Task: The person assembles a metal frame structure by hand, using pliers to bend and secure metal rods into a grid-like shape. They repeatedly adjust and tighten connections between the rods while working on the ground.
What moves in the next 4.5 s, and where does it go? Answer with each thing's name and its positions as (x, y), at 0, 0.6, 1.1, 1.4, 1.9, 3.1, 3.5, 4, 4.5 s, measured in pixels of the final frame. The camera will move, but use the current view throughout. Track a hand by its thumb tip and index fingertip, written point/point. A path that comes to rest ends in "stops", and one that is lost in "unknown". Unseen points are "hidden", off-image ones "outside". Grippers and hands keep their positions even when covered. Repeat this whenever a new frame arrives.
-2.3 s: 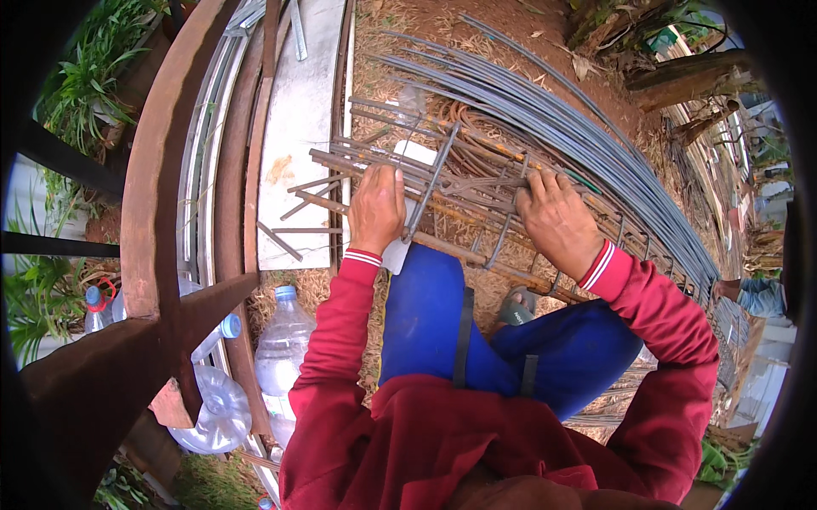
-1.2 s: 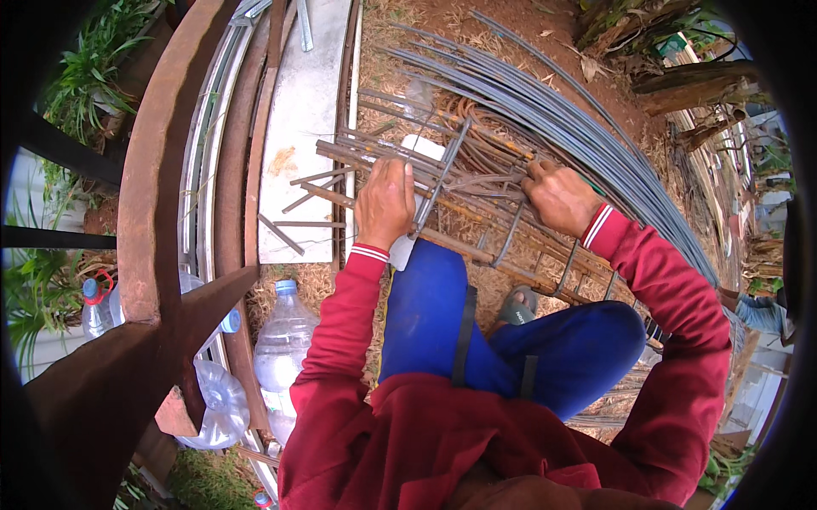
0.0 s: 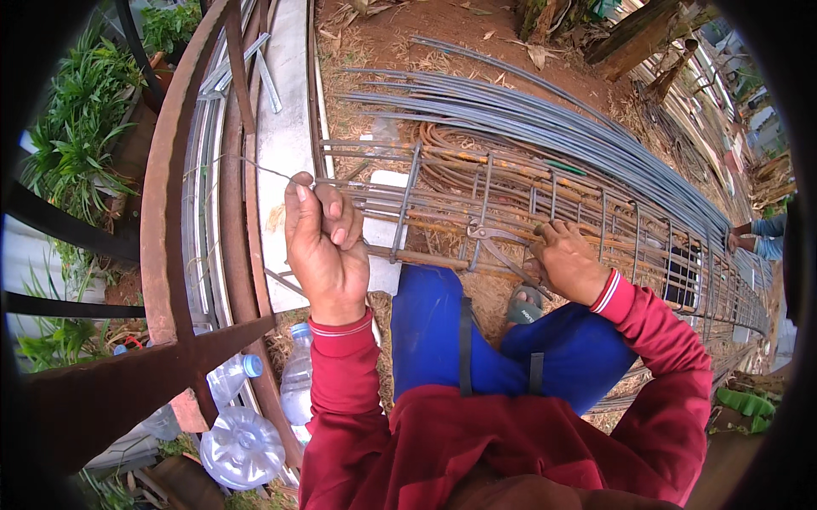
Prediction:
thin tie wire: (294, 180) (458, 140) (386, 191) (390, 184) (410, 184) (420, 182) stops
left hand: (300, 187)/(311, 175) (441, 135)/(456, 135) (378, 210)/(378, 197) (383, 187)/(378, 175) (384, 182)/(380, 171) (401, 179)/(393, 167) (403, 179)/(396, 167) (396, 172)/(387, 177) (397, 175)/(399, 179)
right hand: (533, 265)/(531, 242) (500, 148)/(486, 134) (569, 119)/(561, 117) (495, 162)/(499, 162) (444, 189)/(447, 183) (446, 189)/(450, 187) (447, 187)/(450, 184) (448, 185)/(452, 182) (440, 189)/(441, 177)

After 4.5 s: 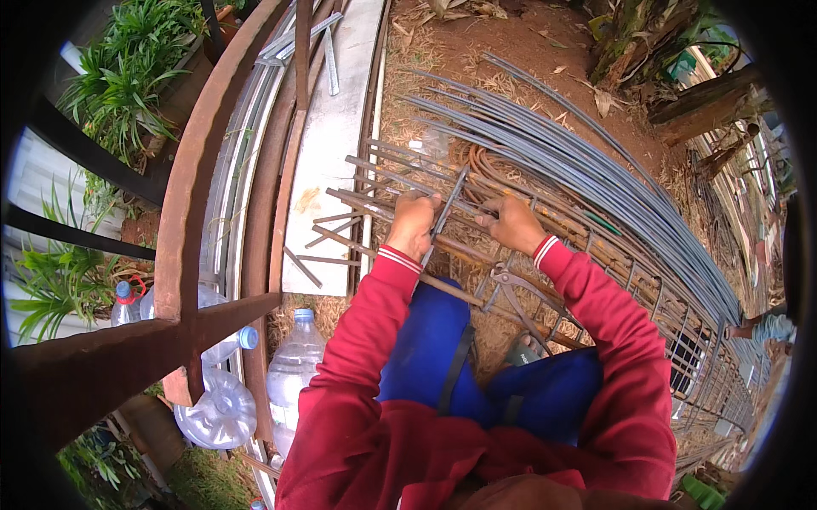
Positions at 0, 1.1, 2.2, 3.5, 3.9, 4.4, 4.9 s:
thin tie wire: (457, 208) (443, 193) (430, 197) (430, 200) (442, 213) (453, 203) (455, 206)
left hand: (437, 193)/(438, 197) (430, 212)/(434, 198) (429, 202)/(429, 194) (426, 200)/(427, 195) (431, 199)/(431, 196) (451, 204)/(442, 196) (451, 206)/(438, 195)
right hand: (476, 218)/(480, 206) (469, 165)/(472, 165) (439, 168)/(439, 169) (439, 185)/(441, 182) (455, 242)/(459, 237) (470, 210)/(470, 196) (465, 211)/(463, 206)

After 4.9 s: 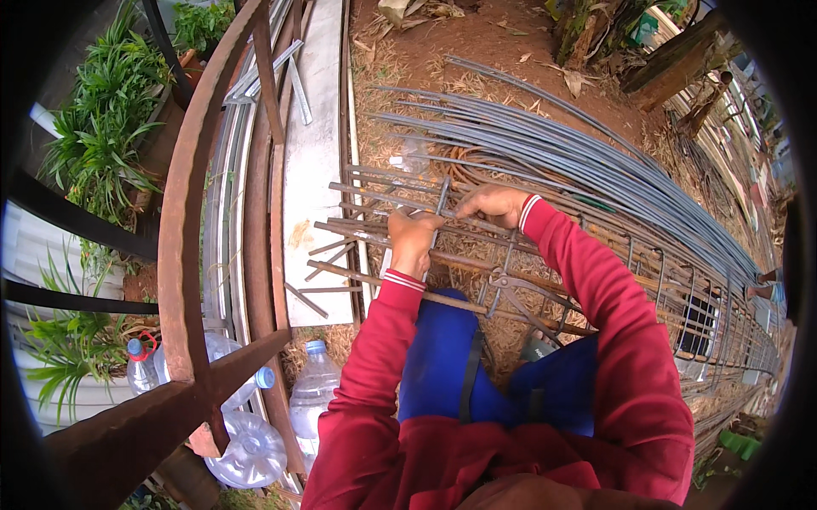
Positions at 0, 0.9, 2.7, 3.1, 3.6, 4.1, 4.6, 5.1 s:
thin tie wire: (444, 217) (436, 216) (437, 220) (437, 216) (425, 214) (434, 213) (438, 210) (435, 218)
left hand: (439, 218)/(425, 209) (429, 221)/(410, 207) (436, 217)/(419, 206) (441, 214)/(424, 207) (442, 212)/(432, 204) (444, 227)/(433, 208) (437, 219)/(423, 206) (434, 203)/(428, 189)
right hand: (454, 220)/(452, 215) (455, 219)/(450, 199) (451, 236)/(448, 227) (441, 227)/(434, 216) (447, 218)/(450, 211) (434, 213)/(450, 212) (440, 205)/(452, 209) (449, 254)/(455, 254)

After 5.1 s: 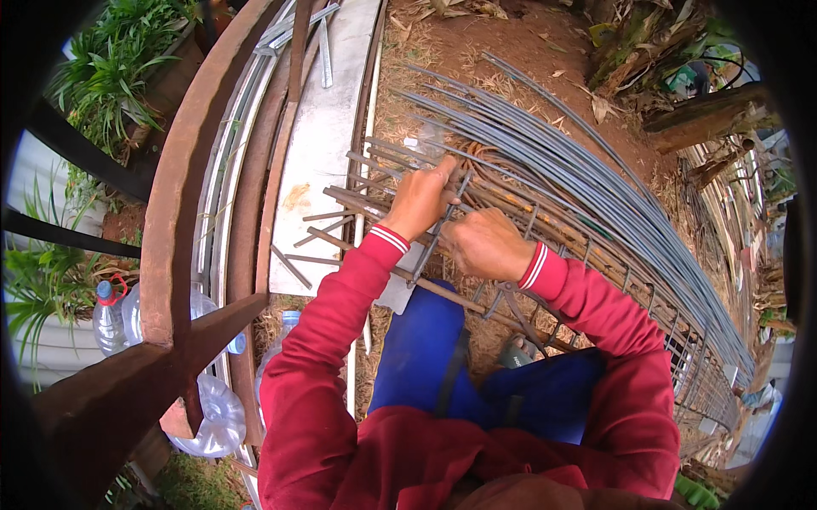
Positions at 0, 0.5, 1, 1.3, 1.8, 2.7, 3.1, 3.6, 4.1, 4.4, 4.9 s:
rusty metal pliers: (522, 302) (522, 302) (522, 302) (522, 302) (525, 299) (503, 197) (488, 185) (486, 180) (504, 204) (500, 197) (496, 201)
thin tie wire: (449, 208) (435, 211) (456, 189) (448, 204) (455, 201) (463, 203) (456, 203) (455, 202) (462, 203) (458, 200) (451, 203)
left hand: (450, 192)/(447, 177) (447, 218)/(436, 183) (455, 207)/(428, 176) (449, 205)/(449, 193) (457, 191)/(446, 191) (510, 197)/(521, 193) (499, 194)/(503, 185) (489, 188)/(501, 179) (465, 174)/(489, 159) (456, 177)/(479, 153) (451, 175)/(482, 187)
right hand: (458, 246)/(463, 248) (460, 222)/(463, 218) (483, 175)/(488, 173) (446, 201)/(458, 222) (536, 345)/(549, 287) (545, 199)/(543, 184) (525, 187)/(514, 157) (525, 171)/(516, 162) (522, 217)/(551, 226) (523, 212)/(545, 200) (539, 201)/(538, 181)

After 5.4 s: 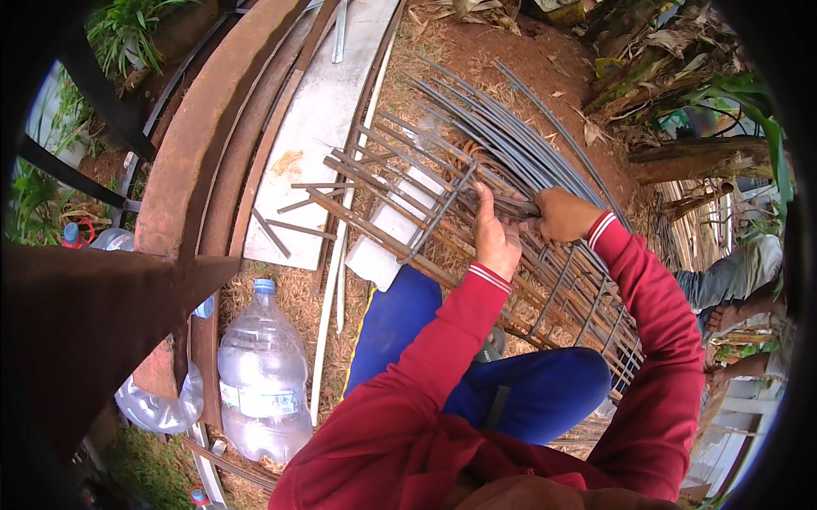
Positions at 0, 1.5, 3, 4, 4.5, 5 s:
rusty metal pliers: (511, 207) (504, 182) (520, 204) (507, 183) stops
left hand: (473, 186)/(497, 193) (464, 164)/(488, 169) (457, 169)/(482, 191) (458, 165)/(488, 170) (456, 170)/(490, 159) (458, 168)/(488, 176)
right hand: (525, 226)/(545, 231) (541, 190)/(542, 165) (592, 216)/(587, 226) (532, 175)/(528, 167) (536, 193)/(536, 175) (536, 186)/(532, 168)

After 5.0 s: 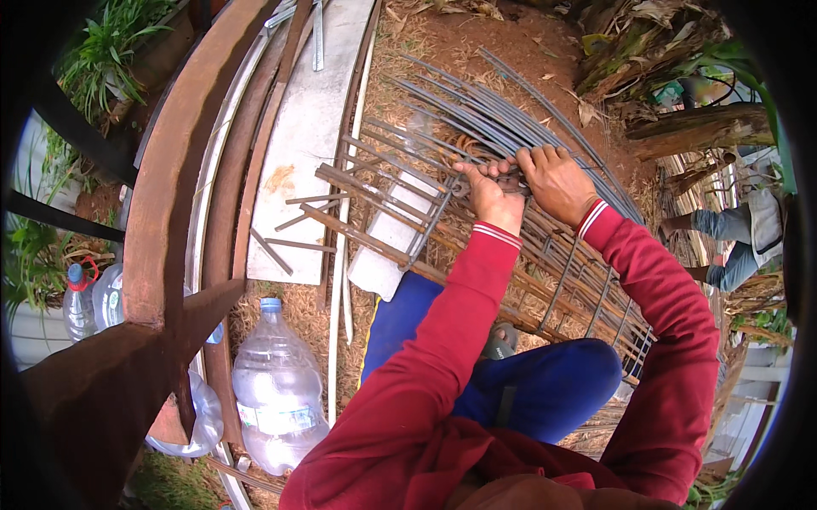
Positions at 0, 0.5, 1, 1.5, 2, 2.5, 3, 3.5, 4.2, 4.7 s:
rusty metal pliers: (500, 180) (502, 182) (506, 175) (510, 173) (507, 187) (510, 175) (509, 175) (510, 186) (518, 191) (511, 184)
left hand: (451, 167)/(483, 172) (458, 169)/(486, 170) (454, 161)/(488, 169) (456, 161)/(487, 166) (463, 167)/(491, 178) (460, 155)/(493, 163) (464, 156)/(492, 161) (477, 168)/(501, 170) (467, 164)/(495, 180) (472, 159)/(491, 165)
right hand: (534, 178)/(528, 159) (536, 190)/(523, 168) (547, 171)/(535, 141) (537, 167)/(536, 153) (534, 213)/(549, 189) (546, 173)/(529, 136) (537, 166)/(530, 154) (531, 206)/(552, 207) (549, 196)/(556, 151) (539, 184)/(540, 171)

